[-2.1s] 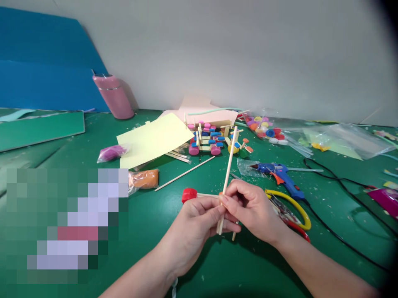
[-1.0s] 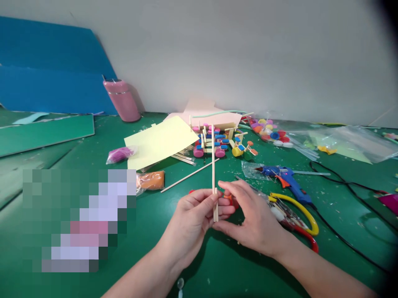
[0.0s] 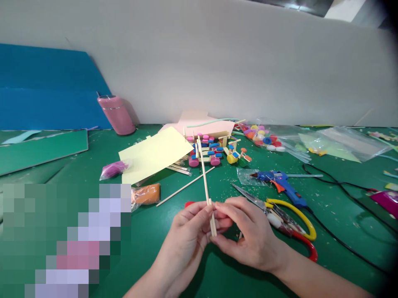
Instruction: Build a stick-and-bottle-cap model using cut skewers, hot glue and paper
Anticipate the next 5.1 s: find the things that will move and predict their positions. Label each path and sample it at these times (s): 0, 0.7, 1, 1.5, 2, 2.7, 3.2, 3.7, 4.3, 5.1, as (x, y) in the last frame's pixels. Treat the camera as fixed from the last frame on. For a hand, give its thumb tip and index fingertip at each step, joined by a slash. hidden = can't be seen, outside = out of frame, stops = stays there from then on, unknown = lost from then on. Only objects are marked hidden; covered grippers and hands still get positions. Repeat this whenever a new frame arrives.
long wooden skewer: (205, 185) (210, 185) (233, 190) (232, 191) (210, 184) (205, 185) (211, 177) (212, 175) (221, 183) (228, 188)
short skewer piece: (213, 218) (215, 219) (225, 227) (224, 226) (215, 219) (210, 218) (214, 211) (213, 205) (209, 219) (214, 224)
red and yellow scissors: (277, 219) (277, 219) (277, 219) (277, 219) (277, 219) (277, 219) (275, 216) (287, 222) (271, 225) (271, 229)
left hand: (216, 206)/(222, 205) (221, 207)/(227, 209) (238, 221)/(247, 219) (238, 220)/(244, 232) (219, 206)/(225, 208) (216, 205)/(219, 205) (220, 201)/(225, 203) (218, 191)/(222, 198) (222, 201)/(228, 212) (232, 207)/(234, 216)
right hand: (217, 234)/(212, 205) (226, 224)/(223, 198) (227, 212)/(227, 216) (226, 214)/(229, 220) (217, 239)/(215, 191) (212, 241)/(209, 202) (297, 230)/(283, 207) (293, 230)/(278, 208) (275, 248)/(253, 208) (280, 252)/(253, 219)

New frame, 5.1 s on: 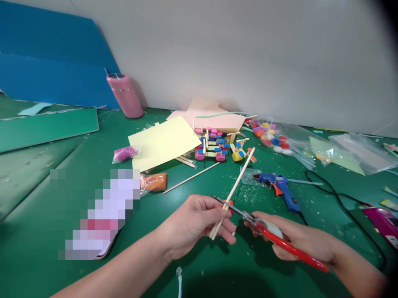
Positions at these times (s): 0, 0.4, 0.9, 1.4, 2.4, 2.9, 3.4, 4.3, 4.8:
long wooden skewer: (233, 193) (234, 194) (234, 193) (234, 191) (243, 175) (253, 161) (252, 162) (254, 165) (257, 167)
short skewer piece: (217, 223) (216, 223) (215, 223) (216, 217) (203, 226) stops
red and yellow scissors: (264, 228) (264, 228) (264, 231) (262, 231) (265, 218) (251, 210) (247, 212) (248, 219) (246, 219)
left hand: (234, 212)/(235, 219) (232, 213)/(235, 222) (234, 212)/(233, 225) (232, 208)/(231, 219) (210, 200)/(214, 188) (217, 177)/(224, 186) (214, 177)/(223, 181) (228, 176)/(226, 195) (227, 176)/(225, 195)
right hand: (269, 250)/(248, 217) (272, 252)/(250, 218) (267, 256)/(251, 231) (267, 261)/(251, 236) (256, 234)/(251, 222) (237, 231)/(231, 204) (232, 232)/(227, 201) (226, 234)/(227, 207) (226, 236)/(228, 215)

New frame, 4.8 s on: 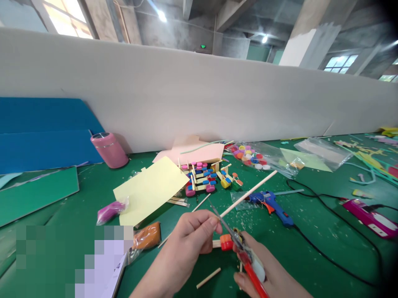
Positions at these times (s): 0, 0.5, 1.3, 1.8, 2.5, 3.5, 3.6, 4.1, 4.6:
long wooden skewer: (240, 200) (234, 196) (234, 199) (230, 197) (231, 202) (231, 202) (230, 201) (232, 202) (234, 202)
left hand: (217, 216)/(220, 236) (217, 215)/(217, 233) (217, 214)/(216, 231) (216, 214)/(218, 226) (216, 212)/(213, 230) (218, 210)/(218, 225) stops
right hand: (233, 282)/(231, 254) (231, 272)/(226, 247) (229, 271)/(226, 251) (225, 267)/(228, 254) (225, 273)/(228, 262) (227, 270)/(233, 261) (229, 269)/(232, 260) (233, 267)/(228, 248) (234, 268)/(228, 247)

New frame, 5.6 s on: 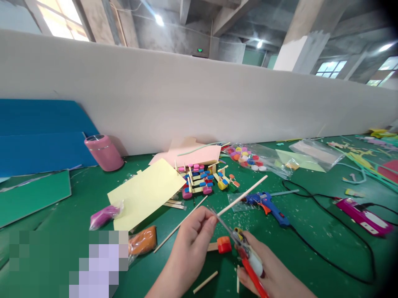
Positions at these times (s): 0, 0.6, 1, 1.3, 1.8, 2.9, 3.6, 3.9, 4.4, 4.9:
long wooden skewer: (234, 201) (222, 196) (236, 218) (231, 223) (228, 221) (206, 295) (222, 281) stops
short skewer piece: hidden hidden hidden hidden hidden (207, 210) (208, 207) (209, 209) (210, 214) (208, 218)
red and yellow scissors: (246, 253) (274, 245) (291, 244) (291, 244) (291, 244) (291, 244) (273, 248) (279, 248) (263, 250) (255, 254)
left hand: (217, 217)/(217, 232) (207, 210)/(208, 221) (222, 226)/(224, 238) (220, 229)/(223, 237) (217, 225)/(219, 236) (208, 209)/(212, 217) (208, 207)/(211, 212) (208, 207)/(212, 212) (208, 212)/(215, 220) (209, 221)/(212, 222)
right hand: (238, 270)/(231, 246) (276, 253)/(272, 232) (265, 229)/(258, 214) (235, 226)/(227, 224) (232, 226)/(228, 231) (208, 284)/(208, 279) (285, 248)/(277, 234) (285, 241)/(278, 234) (269, 279)/(255, 227) (259, 284)/(247, 224)

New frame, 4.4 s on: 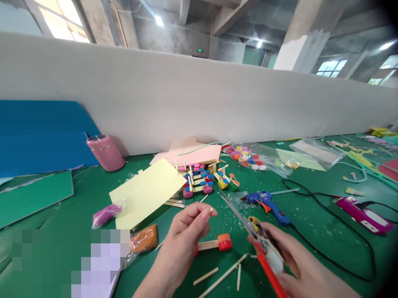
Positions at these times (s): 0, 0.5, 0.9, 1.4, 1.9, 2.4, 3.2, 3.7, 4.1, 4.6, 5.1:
short skewer piece: (211, 211) (209, 216) (210, 217) (209, 217) (209, 217) (213, 215) (211, 216) (208, 206) (191, 192) (210, 224) hidden
red and yellow scissors: (264, 247) (256, 250) (254, 250) (252, 250) (249, 254) (248, 243) (249, 253) (259, 233) (279, 248) stops
left hand: (209, 210)/(216, 217) (210, 218)/(213, 219) (210, 220)/(214, 221) (212, 220)/(215, 223) (212, 219)/(215, 231) (210, 217)/(215, 224) (211, 218)/(213, 229) (207, 207)/(211, 214) (195, 200)/(194, 201) (212, 227)/(214, 229) (213, 273)/(216, 280)
right hand: (269, 276)/(255, 225) (260, 281)/(248, 222) (258, 276)/(245, 221) (251, 276)/(239, 227) (244, 276)/(243, 254) (238, 258)/(236, 245) (240, 266)/(242, 248) (244, 242)/(251, 240) (281, 256)/(278, 236) (254, 263)/(247, 256) (238, 272)/(232, 273)

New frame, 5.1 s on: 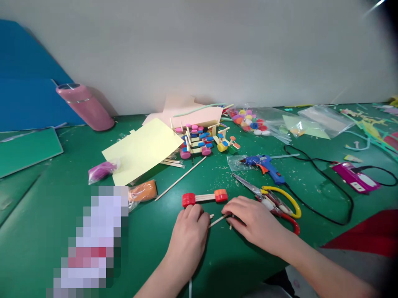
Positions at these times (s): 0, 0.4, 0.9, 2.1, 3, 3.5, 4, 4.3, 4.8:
short skewer piece: (231, 226) hidden hidden hidden (207, 213) stops
left hand: (206, 217)/(208, 222) (205, 217)/(208, 223) (201, 219)/(204, 227) (198, 222)/(200, 228) (193, 211)/(202, 207) (197, 214)/(205, 211) (206, 217)/(212, 219) (208, 217)/(214, 219) (206, 218)/(209, 222)
right hand: (229, 217)/(223, 218) (225, 220)/(220, 222) (212, 216)/(213, 221) (210, 217)/(206, 216) (205, 218)/(203, 216) (206, 217)/(205, 219) (208, 218)/(207, 225) (207, 218)/(207, 225) (203, 225)/(209, 234)

